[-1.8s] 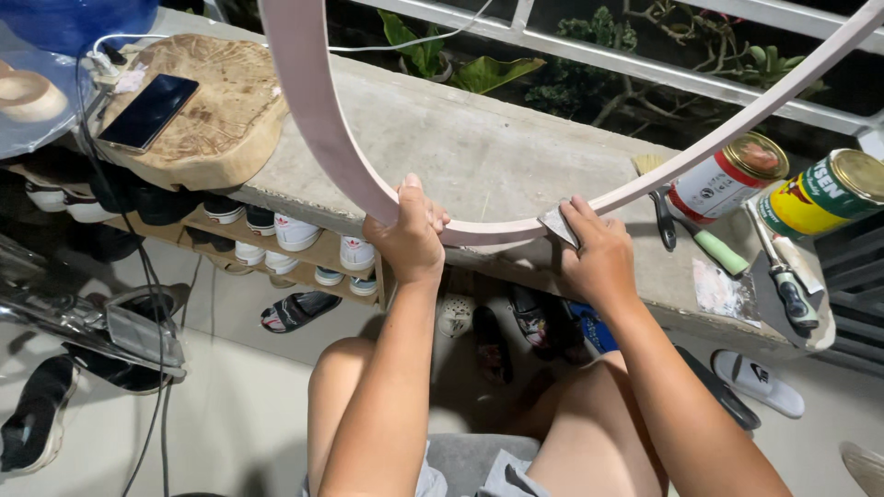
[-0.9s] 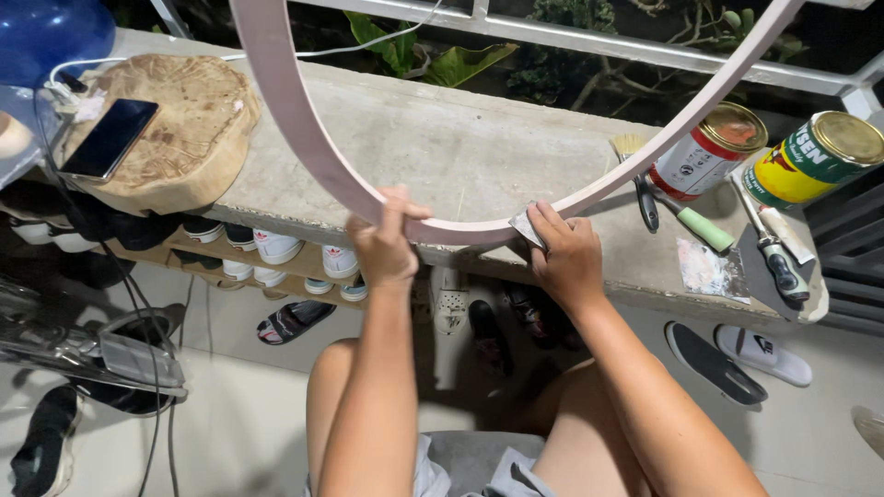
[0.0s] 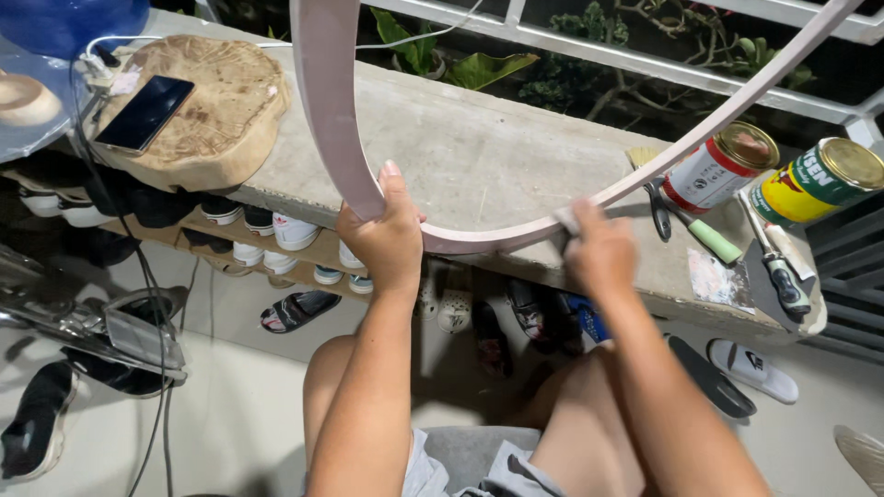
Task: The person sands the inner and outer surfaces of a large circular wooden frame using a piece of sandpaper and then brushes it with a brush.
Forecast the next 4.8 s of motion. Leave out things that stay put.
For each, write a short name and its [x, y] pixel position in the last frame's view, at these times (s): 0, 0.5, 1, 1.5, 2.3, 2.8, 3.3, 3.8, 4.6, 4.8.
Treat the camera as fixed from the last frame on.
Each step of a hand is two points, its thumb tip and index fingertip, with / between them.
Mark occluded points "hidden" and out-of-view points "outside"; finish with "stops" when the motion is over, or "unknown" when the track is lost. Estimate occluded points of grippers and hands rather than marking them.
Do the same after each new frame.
folded gray sandpaper piece: [568, 221] [503, 246] [530, 241] [572, 226] [561, 227] [515, 244] [567, 223] [582, 214] [555, 229] [608, 204]
left hand: [389, 172]/[406, 195] [399, 181]/[416, 207] [404, 184]/[418, 209] [396, 189]/[412, 211] [410, 188]/[425, 214] [413, 190]/[427, 217] [417, 192]/[427, 215] [410, 189]/[422, 211] stops
right hand: [585, 245]/[578, 208] [524, 276]/[503, 232] [553, 266]/[526, 230] [592, 248]/[566, 213] [573, 247]/[557, 219] [537, 268]/[519, 233] [587, 225]/[555, 208] [586, 237]/[566, 211] [585, 248]/[567, 209] [631, 224]/[616, 186]

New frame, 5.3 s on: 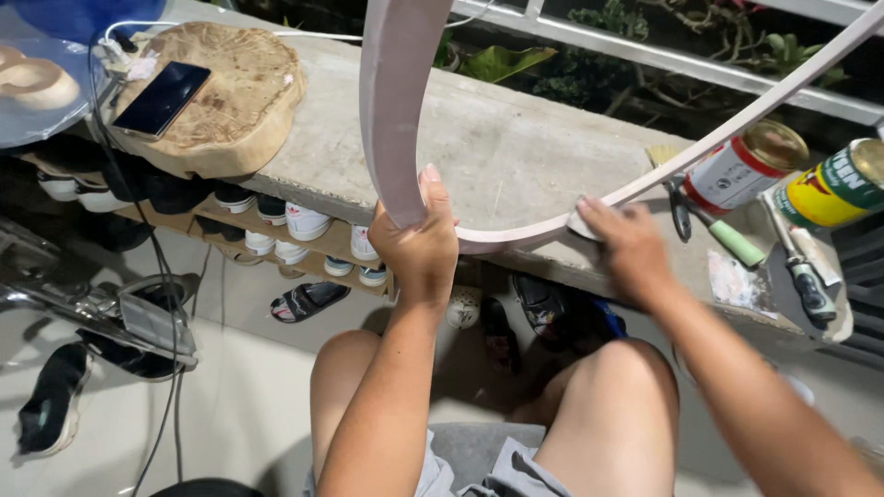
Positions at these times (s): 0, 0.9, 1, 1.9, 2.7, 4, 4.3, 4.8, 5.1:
folded gray sandpaper piece: [581, 224] [587, 217] [557, 234] [547, 235] [598, 218] [615, 206] [558, 246] [591, 212] [519, 250]
left hand: [432, 177]/[435, 196] [437, 176]/[443, 193] [435, 178]/[440, 197] [408, 180]/[420, 200] [422, 183]/[436, 209] [428, 187]/[436, 204] [437, 180]/[440, 197] [417, 183]/[426, 202] [430, 185]/[438, 206]
right hand: [593, 235]/[579, 206] [575, 197]/[599, 218] [580, 271]/[558, 217] [574, 272]/[548, 223] [619, 249]/[599, 203] [645, 229]/[615, 185] [606, 263]/[575, 214] [625, 230]/[594, 195] [545, 287]/[516, 230]

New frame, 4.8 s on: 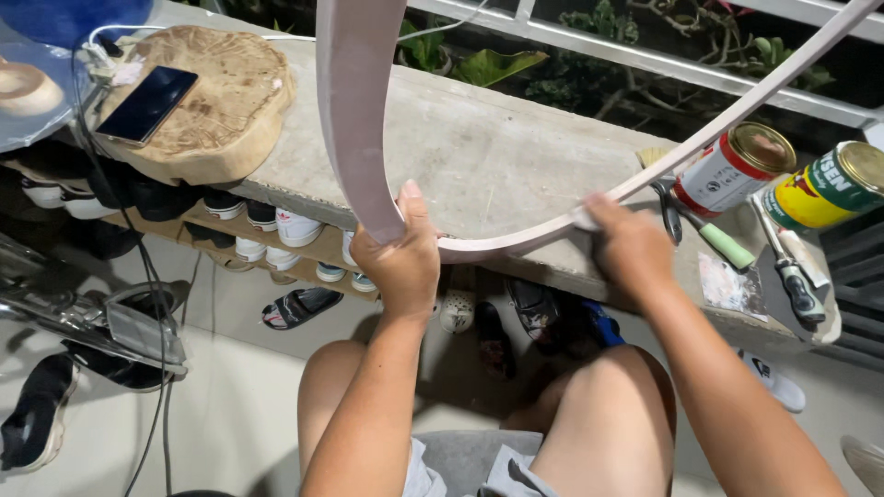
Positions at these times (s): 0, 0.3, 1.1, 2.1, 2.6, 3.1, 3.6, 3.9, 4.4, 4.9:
large pink circular wooden frame: [478, 250] [475, 254] [477, 251] [466, 251] [474, 251] [465, 243] [482, 233] [464, 235] [415, 252] [436, 255]
folded gray sandpaper piece: [584, 218] [513, 257] [548, 238] [487, 245] [544, 237] [542, 226] [519, 228] [520, 229] [440, 250] [468, 246]
left hand: [410, 191]/[419, 210] [423, 193]/[431, 214] [415, 188]/[425, 210] [413, 191]/[425, 213] [405, 190]/[421, 217] [390, 186]/[406, 206] [418, 191]/[435, 214] [385, 186]/[393, 197] [348, 185]/[358, 210] [385, 187]/[401, 216]
right hand: [618, 237]/[587, 201] [540, 293]/[510, 237] [579, 257]/[553, 223] [514, 268]/[484, 237] [573, 254]/[545, 223] [569, 244]/[548, 211] [549, 254]/[524, 211] [549, 247]/[522, 213] [467, 278]/[443, 236] [496, 284]/[471, 231]

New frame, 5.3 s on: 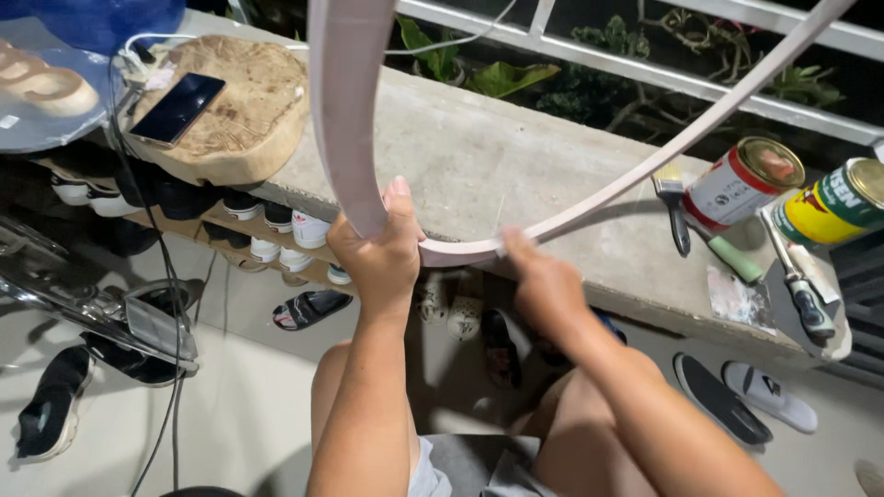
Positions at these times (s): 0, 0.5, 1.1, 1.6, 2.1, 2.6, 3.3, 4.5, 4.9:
large pink circular wooden frame: [454, 253] [461, 250] [457, 250] [455, 250] [450, 246] [451, 244] [440, 241] [429, 245] [429, 244]
folded gray sandpaper piece: [501, 246] [489, 246] [558, 225] [552, 221] [582, 211] [579, 213] [485, 253] [620, 218] [602, 218]
left hand: [397, 182]/[416, 219] [413, 190]/[426, 220] [398, 181]/[415, 214] [381, 176]/[397, 203] [376, 167]/[391, 188] [372, 158]/[383, 178] [359, 157]/[374, 183] [344, 162]/[342, 178] [342, 163]/[347, 188]
right hand: [533, 274]/[502, 232] [511, 263]/[481, 229] [590, 235]/[569, 203] [573, 237]/[557, 197] [607, 221]/[583, 186] [606, 229]/[583, 195] [513, 274]/[473, 241] [643, 248]/[637, 207] [612, 240]/[606, 205]

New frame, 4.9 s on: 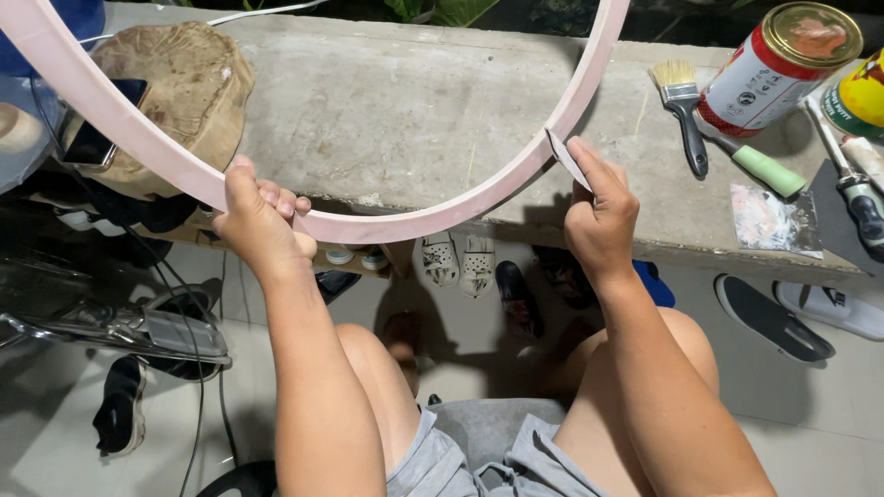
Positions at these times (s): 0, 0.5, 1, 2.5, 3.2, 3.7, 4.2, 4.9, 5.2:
large pink circular wooden frame: [373, 229] [369, 231] [367, 233] [412, 347] [423, 309] [467, 304] stops
folded gray sandpaper piece: [568, 160] [515, 215] [518, 205] [541, 251] [562, 301] [542, 319] [517, 323] [500, 328] [525, 310]
left hand: [246, 161]/[261, 187] [248, 167]/[256, 192] [243, 171]/[251, 198] [273, 278]/[275, 302] [287, 242]/[292, 257] [391, 275]/[408, 296] [398, 278]/[408, 301] stops
right hand: [585, 184]/[568, 144] [518, 237]/[512, 230] [524, 228]/[509, 202] [540, 259]/[512, 231] [551, 314]/[552, 273] [554, 327]/[538, 291] [543, 349]/[514, 298] [523, 347]/[495, 302] [549, 335]/[524, 286]

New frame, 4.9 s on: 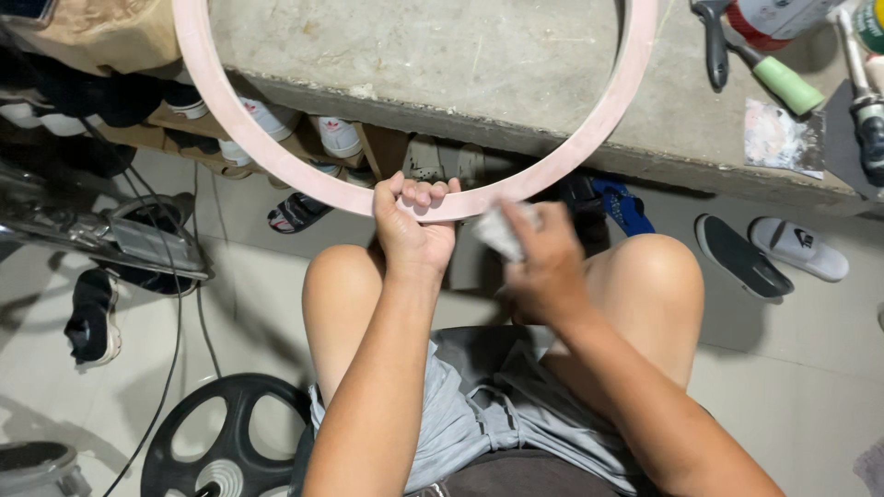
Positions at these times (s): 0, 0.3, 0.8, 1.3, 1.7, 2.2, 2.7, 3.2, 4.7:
folded gray sandpaper piece: [500, 232] [526, 216] [499, 227] [502, 218] [478, 232] [519, 207] [468, 238] [545, 192] [483, 228]
left hand: [400, 172]/[407, 198] [400, 173]/[408, 199] [402, 172]/[408, 198] [404, 174]/[410, 200] [409, 175]/[415, 197] [413, 172]/[419, 195] [413, 174]/[419, 197] [416, 169]/[422, 193] [423, 172]/[430, 194]
right hand: [521, 253]/[498, 204] [547, 243]/[529, 190] [527, 249]/[503, 200] [523, 249]/[510, 191] [502, 257]/[476, 201] [544, 237]/[517, 181] [498, 260]/[469, 212] [568, 229]/[549, 168] [512, 244]/[488, 208]

